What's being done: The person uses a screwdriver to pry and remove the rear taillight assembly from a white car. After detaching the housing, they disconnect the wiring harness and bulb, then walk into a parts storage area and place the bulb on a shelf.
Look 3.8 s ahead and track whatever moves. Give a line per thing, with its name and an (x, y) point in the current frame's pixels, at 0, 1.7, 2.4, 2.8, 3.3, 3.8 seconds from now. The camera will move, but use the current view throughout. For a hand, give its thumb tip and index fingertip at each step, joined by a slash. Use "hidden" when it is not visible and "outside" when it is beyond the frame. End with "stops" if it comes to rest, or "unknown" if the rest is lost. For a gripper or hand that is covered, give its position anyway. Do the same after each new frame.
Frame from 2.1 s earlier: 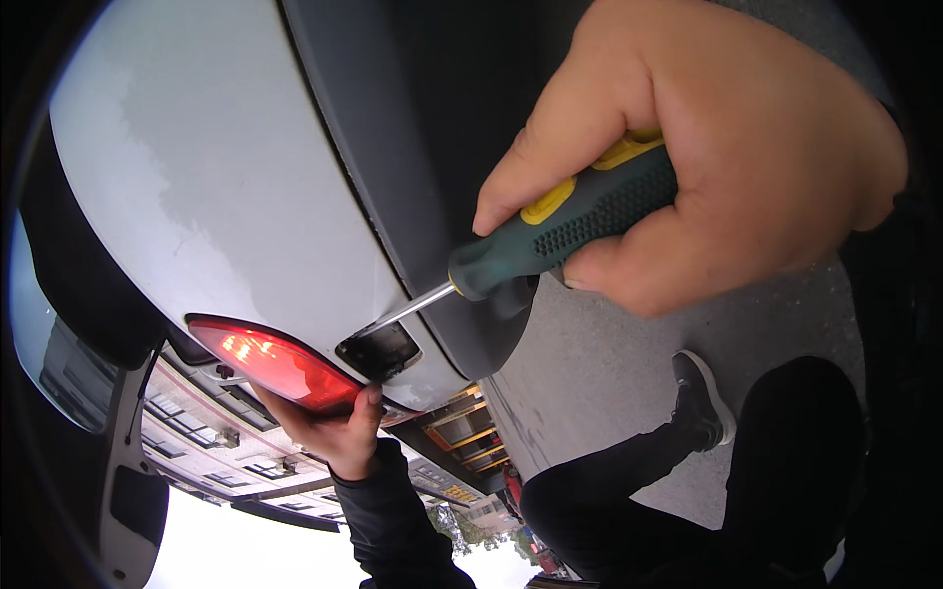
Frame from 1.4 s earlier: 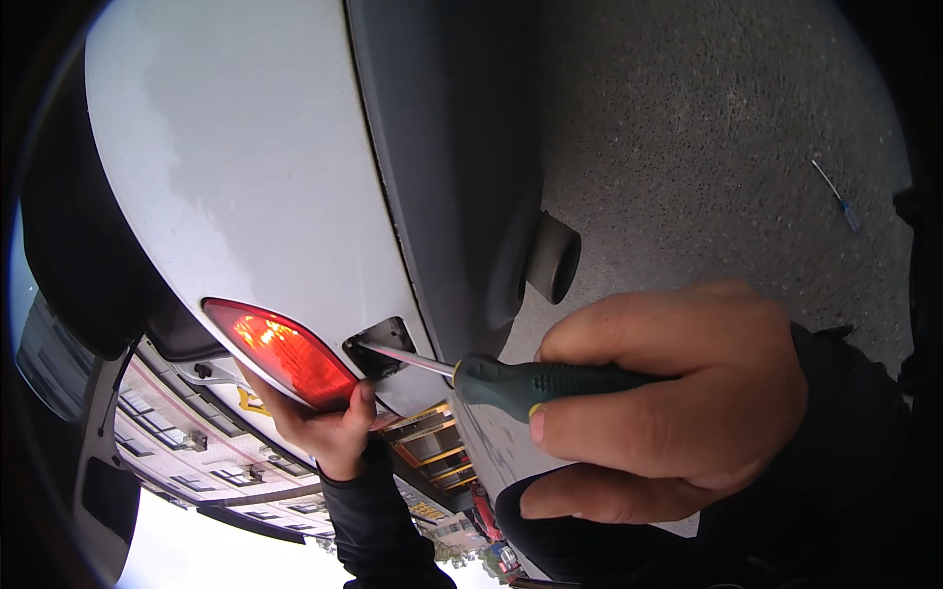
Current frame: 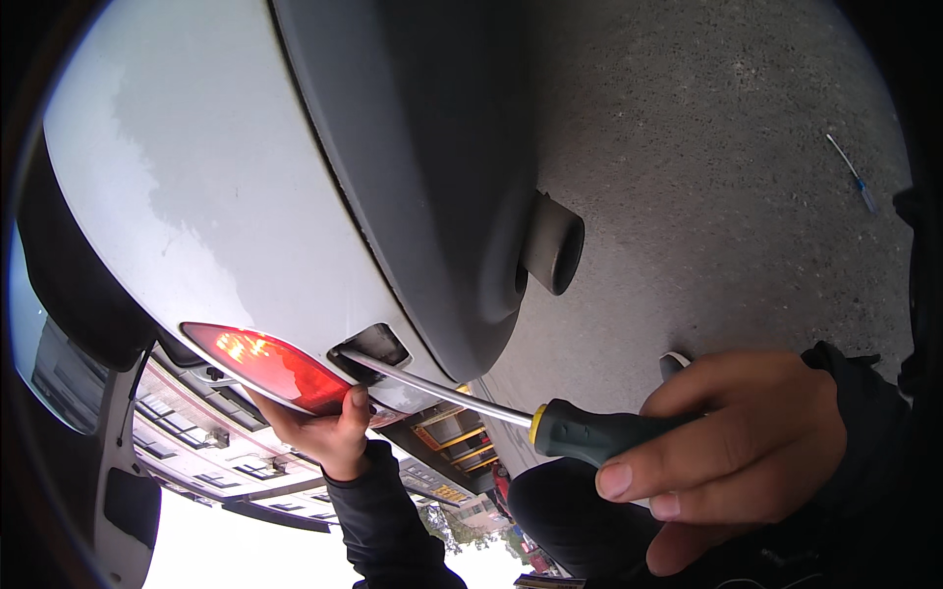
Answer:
large screwdriver with green and yellow handle: (548, 428) (553, 434) (534, 460) (498, 483) (445, 522) (499, 455)
left hand: (354, 391)/(243, 365) (331, 391)/(199, 379) (331, 393)/(204, 381) (328, 392)/(202, 383) (315, 393)/(195, 381) (310, 401)/(202, 390)
right hand: (618, 545)/(651, 506) (624, 480)/(590, 393) (595, 502)/(559, 437) (544, 526)/(499, 455) (512, 544)/(480, 507) (583, 472)/(515, 430)

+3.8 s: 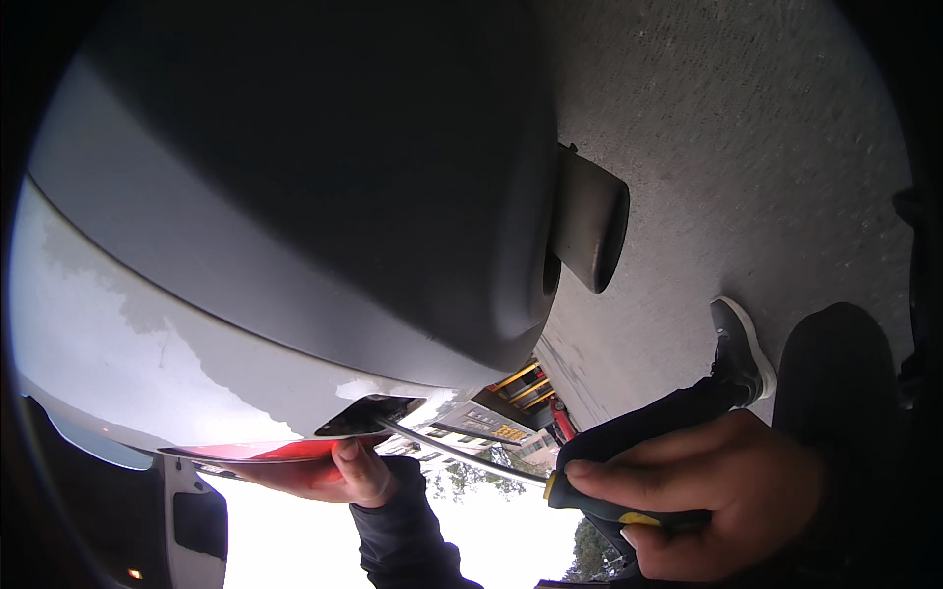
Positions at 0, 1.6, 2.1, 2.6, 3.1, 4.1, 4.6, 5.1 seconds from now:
large screwdriver with green and yellow handle: (554, 487) (586, 517) stops
small blue-handled screwdriver: hidden hidden (882, 138) (533, 316) (516, 307) (412, 350) (395, 316) (387, 329)

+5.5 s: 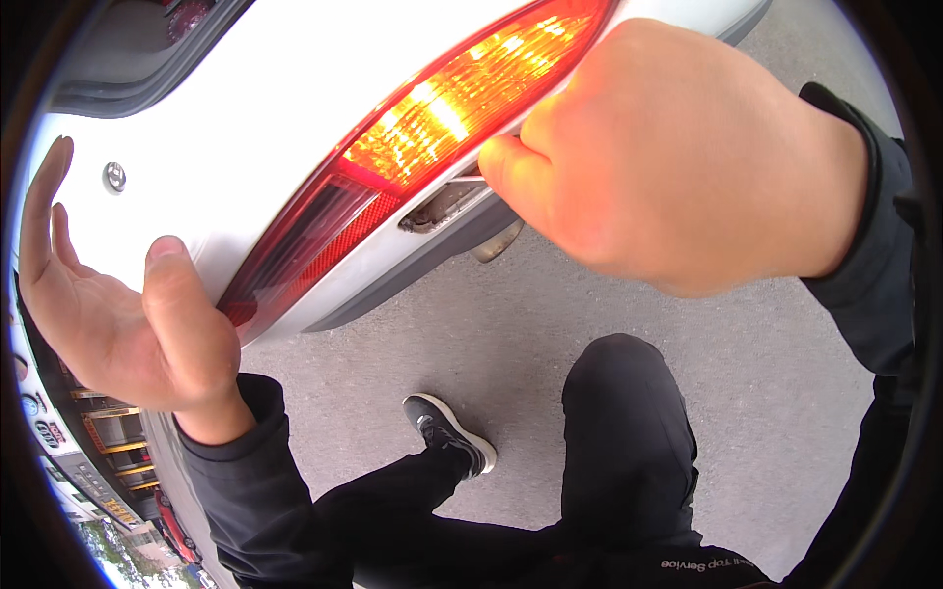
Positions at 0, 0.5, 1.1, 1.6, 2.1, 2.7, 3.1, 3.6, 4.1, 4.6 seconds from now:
small blue-handled screwdriver: (477, 178) (463, 230) (416, 209) (400, 236) (380, 271) (312, 282) (289, 300) (335, 299) (287, 262) (461, 243)
right hand: (574, 203)/(567, 176) (523, 266)/(520, 233) (494, 215)/(501, 215) (480, 203)/(507, 207) (483, 281)/(478, 317) (425, 273)/(382, 319) (420, 250)/(337, 333) (496, 232)/(410, 340) (416, 269)/(424, 325) (486, 216)/(497, 250)

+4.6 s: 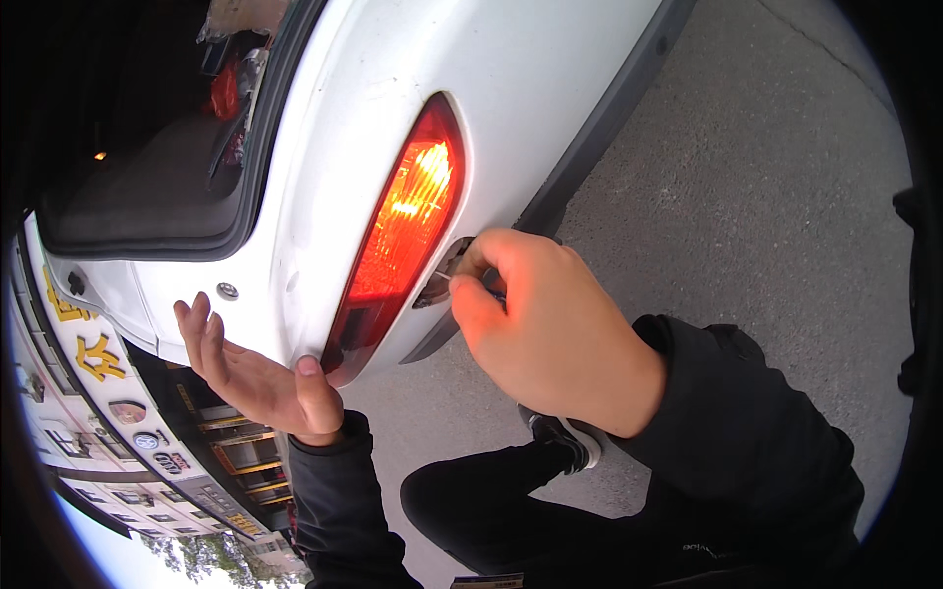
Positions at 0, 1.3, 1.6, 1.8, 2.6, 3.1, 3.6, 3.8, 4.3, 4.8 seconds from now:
small blue-handled screwdriver: (486, 290) (535, 204) (508, 253) (493, 259) (730, 266) (725, 267) (719, 268) stops
left hand: (302, 356)/(203, 316) (331, 341)/(251, 287) (306, 360)/(240, 309) (305, 365)/(245, 317) (340, 380)/(408, 372) (322, 365)/(415, 350) (437, 407)/(434, 377) (423, 404)/(401, 378) (387, 384)/(395, 386) (391, 375)/(307, 379)
right hand: (466, 288)/(484, 307) (597, 206)/(594, 203) (544, 264)/(557, 260) (516, 266)/(532, 255) (722, 267)/(726, 261) (587, 201)/(575, 164) (510, 248)/(554, 38) (470, 353)/(584, 47) (462, 331)/(542, 41) (558, 302)/(526, 228)

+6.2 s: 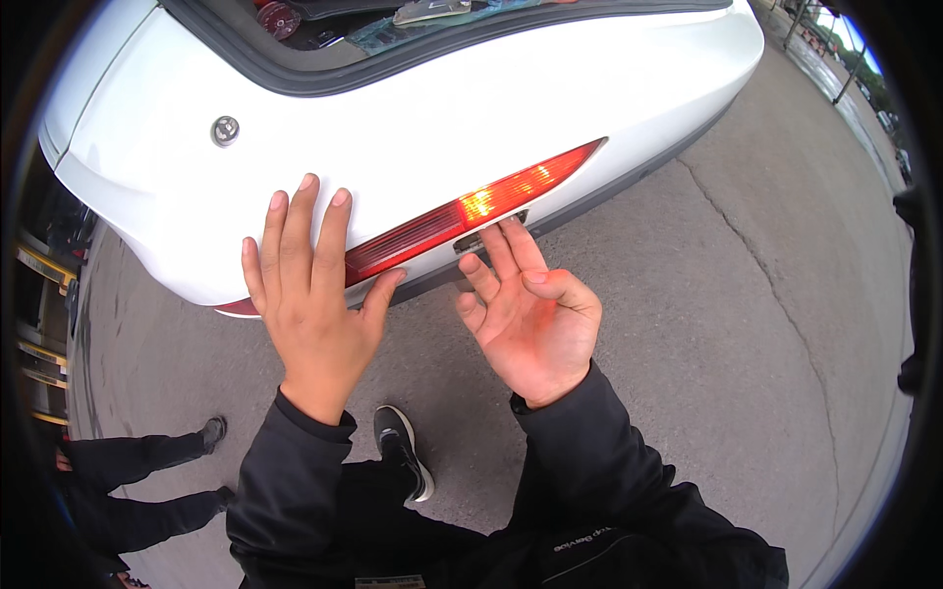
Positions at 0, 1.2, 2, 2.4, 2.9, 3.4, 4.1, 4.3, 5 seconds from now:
large screwdriver with green and yellow handle: (528, 412) (528, 412) hidden hidden (599, 394) (502, 354) (521, 299) (489, 340) (511, 321)
left hand: (390, 272)/(343, 192) (371, 260)/(328, 177) (385, 265)/(326, 151) (386, 266)/(327, 150) (398, 259)/(334, 154) stops
right hand: (531, 272)/(491, 211) (578, 384)/(588, 383) (553, 420)/(557, 417) (583, 467)/(581, 459) (602, 417)/(609, 401) (527, 379)/(529, 360) (530, 318)/(536, 295) (508, 373)/(500, 357) (524, 349)/(511, 336)

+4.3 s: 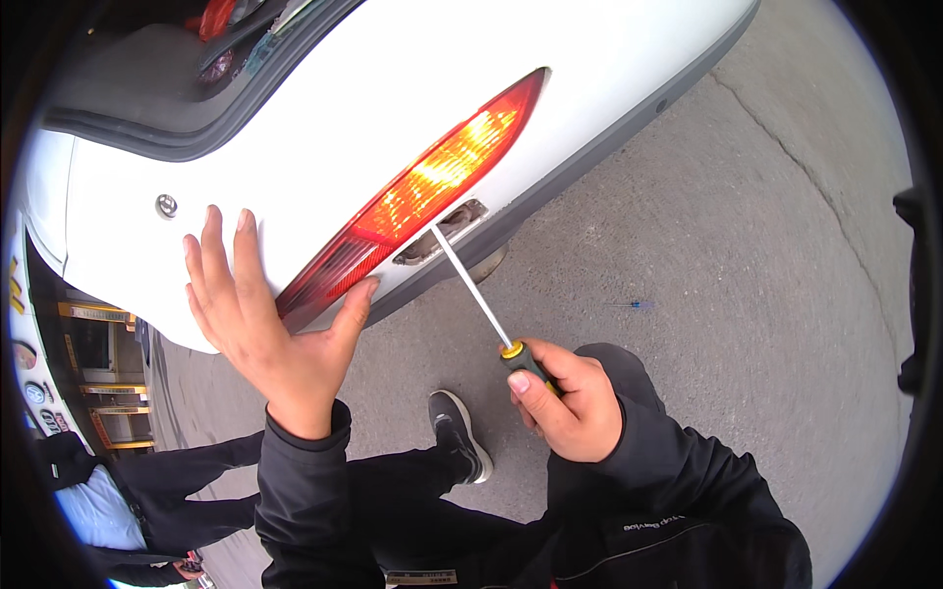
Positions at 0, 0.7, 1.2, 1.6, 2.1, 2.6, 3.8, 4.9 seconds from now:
large screwdriver with green and yellow handle: (502, 336) (524, 314) (535, 334) (518, 346) (471, 310) (472, 322) (540, 361) (445, 334)
left hand: (360, 277)/(249, 210) (365, 278)/(243, 208) (362, 277)/(236, 206) (360, 276)/(236, 208) (363, 272)/(233, 208) (361, 269)/(239, 204) (360, 268)/(237, 207) (352, 268)/(230, 206)
right hand: (510, 384)/(506, 362) (529, 354)/(518, 335) (547, 370)/(538, 343) (531, 373)/(510, 372) (494, 357)/(509, 324) (493, 397)/(479, 335) (571, 429)/(569, 364) (478, 410)/(481, 348)

